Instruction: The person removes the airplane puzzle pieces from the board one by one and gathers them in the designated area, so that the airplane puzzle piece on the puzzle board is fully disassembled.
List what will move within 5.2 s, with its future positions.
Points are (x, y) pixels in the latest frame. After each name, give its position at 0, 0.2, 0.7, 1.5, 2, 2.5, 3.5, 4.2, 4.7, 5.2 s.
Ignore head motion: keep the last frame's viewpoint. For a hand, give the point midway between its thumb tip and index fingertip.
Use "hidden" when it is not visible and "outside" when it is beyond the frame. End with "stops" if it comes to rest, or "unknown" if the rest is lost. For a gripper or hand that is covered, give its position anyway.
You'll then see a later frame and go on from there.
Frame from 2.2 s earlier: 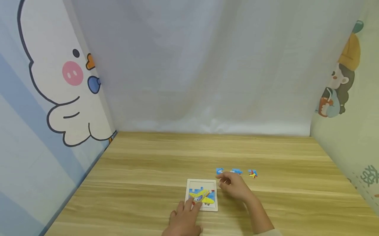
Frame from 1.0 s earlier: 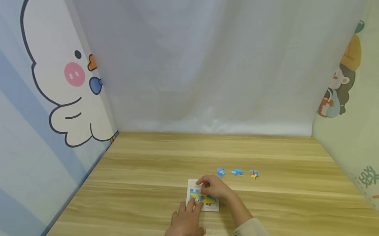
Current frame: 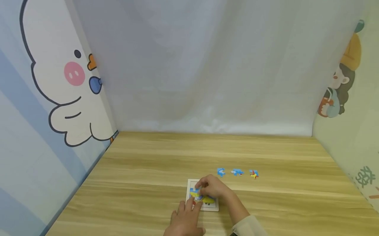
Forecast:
blue puzzle piece with yellow wing tip: (194, 192) (194, 192) (194, 192) (194, 192) (194, 189) (199, 188) (221, 184) stops
right hand: (195, 187) (195, 187) (194, 187) (195, 186) (195, 183) (199, 183) (220, 178) (222, 178) (221, 178) (217, 177)

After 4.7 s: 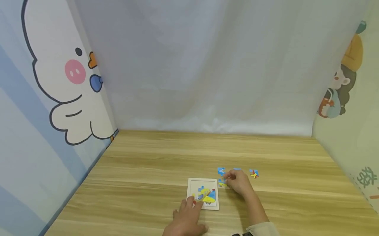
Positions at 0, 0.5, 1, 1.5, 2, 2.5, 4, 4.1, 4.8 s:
puzzle piece with yellow fuselage: (203, 191) (203, 191) (203, 191) (203, 191) (202, 191) (202, 190) (209, 188) (210, 187) (225, 189)
left hand: (202, 210) (206, 211) (210, 213) (209, 214) (210, 213) (211, 214) (210, 215) (209, 215) (213, 215)
right hand: (221, 177) (217, 176) (209, 178) (202, 185) (200, 187) (200, 186) (208, 181) (209, 181) (222, 181)

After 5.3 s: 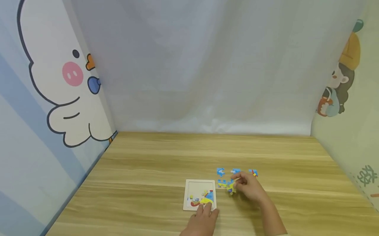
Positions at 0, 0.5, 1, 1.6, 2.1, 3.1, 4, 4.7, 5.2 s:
puzzle piece with yellow fuselage: (231, 187) (238, 185) stops
blue puzzle piece with yellow and red patches: (209, 194) (209, 194) (209, 194) (209, 194) (209, 194) (209, 194) (208, 194) (206, 189) (212, 186)
right hand: (228, 178) (235, 176) (236, 175) (236, 175) (233, 178) (213, 182) (209, 191) (207, 184) (212, 180)

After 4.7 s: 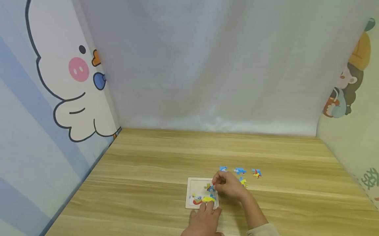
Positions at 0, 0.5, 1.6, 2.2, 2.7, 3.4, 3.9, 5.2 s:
blue puzzle piece with yellow and red patches: (210, 187) (216, 185) (244, 186) (254, 185) (261, 186) (260, 186) hidden (260, 186)
right hand: (211, 182) (215, 179) (240, 179) (250, 179) (257, 179) (257, 177) (244, 178) (203, 180)

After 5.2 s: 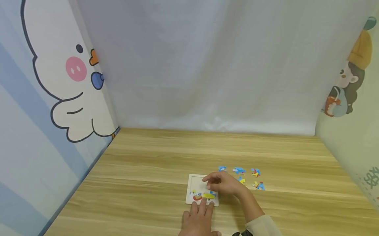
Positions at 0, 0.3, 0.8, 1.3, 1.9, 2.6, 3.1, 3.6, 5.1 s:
white puzzle piece with red airplane nose: (194, 195) (194, 195) (194, 195) (195, 194) (194, 190) (209, 189) (218, 192) (227, 195) (226, 197)
right hand: (202, 180) (198, 182) (195, 187) (194, 186) (194, 182) (208, 181) (217, 183) (223, 185) (222, 183)

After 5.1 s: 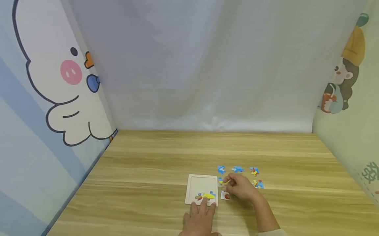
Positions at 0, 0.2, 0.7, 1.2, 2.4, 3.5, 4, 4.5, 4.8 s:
white puzzle piece with airplane cockpit and red stripe: (200, 197) (200, 197) (200, 197) (200, 197) (200, 198) (211, 193) (225, 194) (234, 194) (239, 195)
right hand: (220, 182) (218, 180) (209, 179) (201, 185) (199, 190) (209, 186) (221, 186) (230, 186) (234, 186)

